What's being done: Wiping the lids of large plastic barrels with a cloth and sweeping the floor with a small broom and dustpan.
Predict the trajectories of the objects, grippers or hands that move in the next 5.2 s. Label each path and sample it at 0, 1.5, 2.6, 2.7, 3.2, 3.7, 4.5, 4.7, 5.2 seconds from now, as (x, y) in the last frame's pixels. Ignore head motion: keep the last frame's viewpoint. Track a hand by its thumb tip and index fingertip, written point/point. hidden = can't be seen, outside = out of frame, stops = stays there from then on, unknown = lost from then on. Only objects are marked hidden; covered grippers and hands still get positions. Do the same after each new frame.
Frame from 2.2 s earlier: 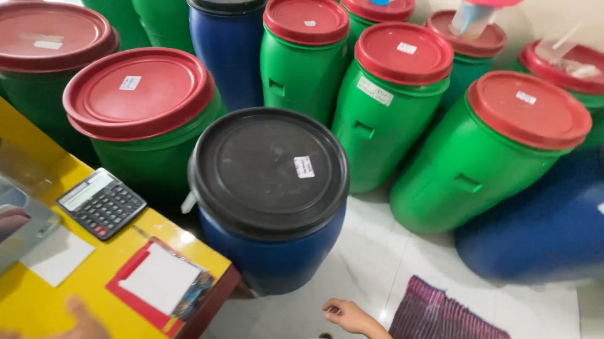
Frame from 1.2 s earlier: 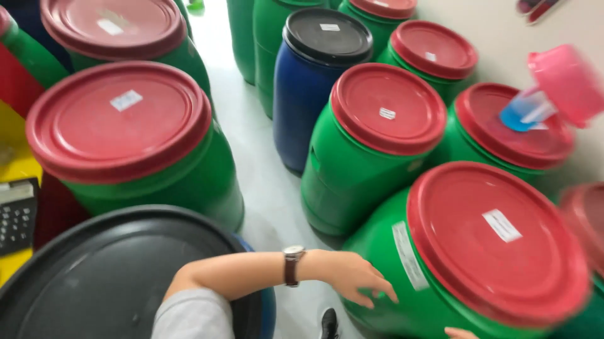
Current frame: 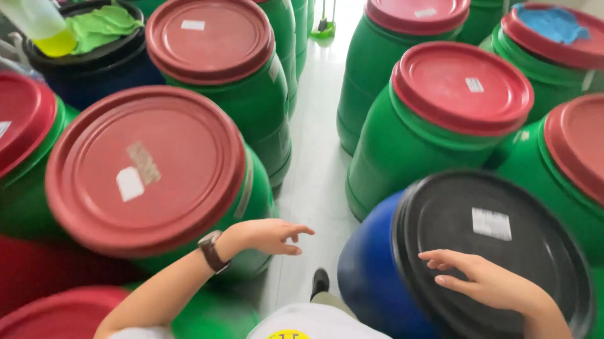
left hand: (301, 259)/(315, 242) outside outside outside outside outside outside outside outside
right hand: (437, 283)/(419, 262) outside outside outside outside outside outside outside outside

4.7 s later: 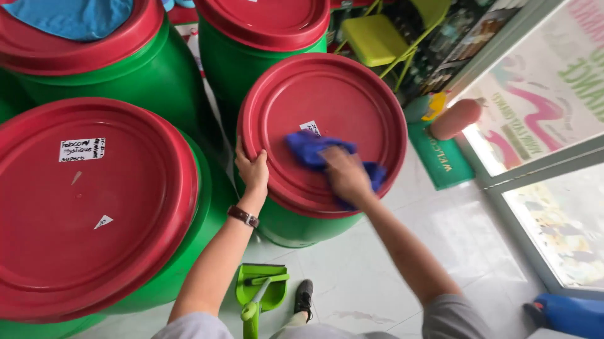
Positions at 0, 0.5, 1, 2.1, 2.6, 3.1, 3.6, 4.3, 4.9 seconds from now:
dark blue cloth: (323, 158) (285, 130) (513, 186) (390, 9) (277, 1) (258, 30) outside outside outside
left hand: (262, 149)/(238, 137) (258, 134)/(238, 130) (254, 158)/(230, 146) (294, 9)/outside (245, 33)/(230, 41) (241, 17)/(230, 38) outside outside outside
right hand: (323, 169)/(319, 155) (280, 136)/(269, 127) (520, 174)/(505, 172) outside (279, 10)/(265, 8) (254, 38)/(245, 41) outside outside outside

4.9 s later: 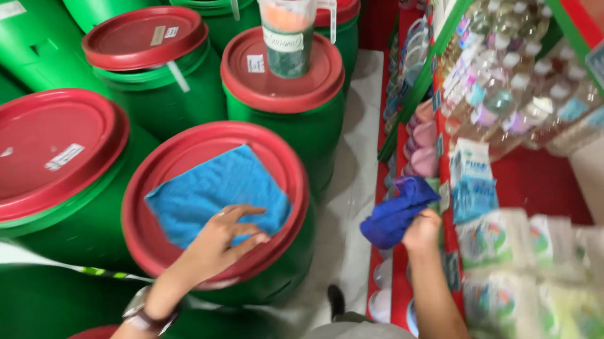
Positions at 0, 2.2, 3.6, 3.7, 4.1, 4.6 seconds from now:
dark blue cloth: (398, 213) (379, 2) (321, 66) (310, 73) (296, 55) (272, 43)
clear measuring pitcher with orange funnel: (287, 34) (287, 34) (277, 10) (270, 14) (260, 6) outside
left hand: (262, 238)/(266, 238) (292, 102)/(297, 105) (312, 23)/(310, 28) (298, 32)/(300, 37) (292, 30)/(297, 46) (294, 15)/(305, 39)
right hand: (422, 206)/(405, 189) outside (328, 32)/(326, 41) (320, 57)/(319, 59) (275, 61)/(266, 55) (275, 61)/(262, 60)

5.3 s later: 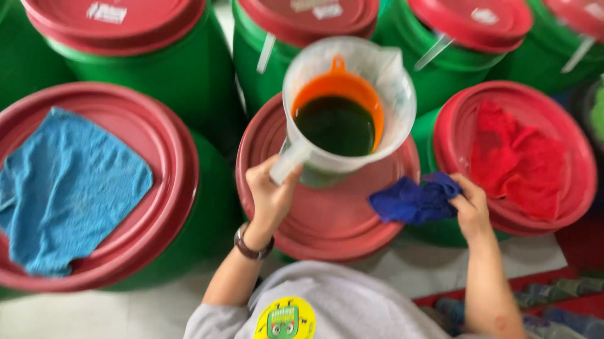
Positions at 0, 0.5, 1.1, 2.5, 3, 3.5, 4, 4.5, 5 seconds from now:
dark blue cloth: (415, 200) (397, 208) (364, 222) outside outside stops
clear measuring pitcher with orange funnel: (343, 113) (369, 127) (347, 147) hidden hidden hidden hidden hidden hidden
left hand: (300, 171)/(285, 188) (324, 150)/(315, 164) (319, 262)/(319, 236) outside outside outside outside outside outside

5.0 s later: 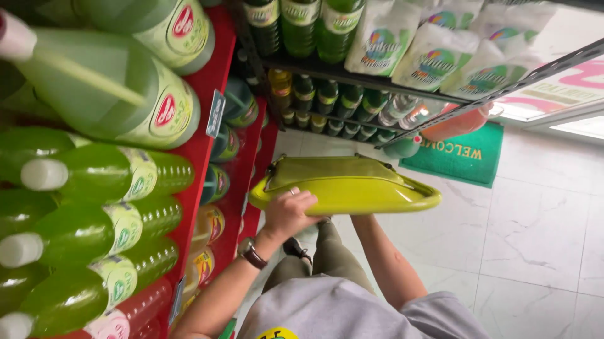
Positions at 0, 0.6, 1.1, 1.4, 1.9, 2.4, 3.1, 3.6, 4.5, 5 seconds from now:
lime green folding chair: (342, 186) (315, 125) (312, 117) (314, 106) (341, 138) stops
green long-handled dustpan: hidden hidden hidden hidden hidden outside outside outside outside (519, 298)
left hand: (331, 217)/(312, 205) (309, 79)/(283, 69) (313, 58)/(312, 39) (367, 55)/(360, 28) outside outside outside outside outside outside
right hand: (346, 186)/(349, 185) (314, 127)/(328, 127) (345, 116)/(349, 120) (381, 143)/(382, 141) (540, 305)/(541, 306) outside outside outside outside outside

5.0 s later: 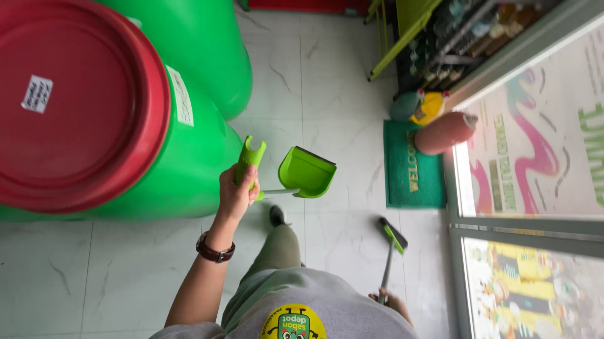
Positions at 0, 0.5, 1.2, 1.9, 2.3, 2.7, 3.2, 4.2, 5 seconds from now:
green long-handled dustpan: (307, 172) (305, 78) (263, 17) outside outside outside outside outside outside
small green broom with gray handle: (388, 264) (372, 113) outside outside outside outside outside outside outside
left hand: (255, 166)/(252, 183) (277, 1)/(276, 26) outside outside outside outside outside outside outside
right hand: (380, 291)/(378, 292) (374, 209)/(377, 211) outside outside outside outside outside outside outside

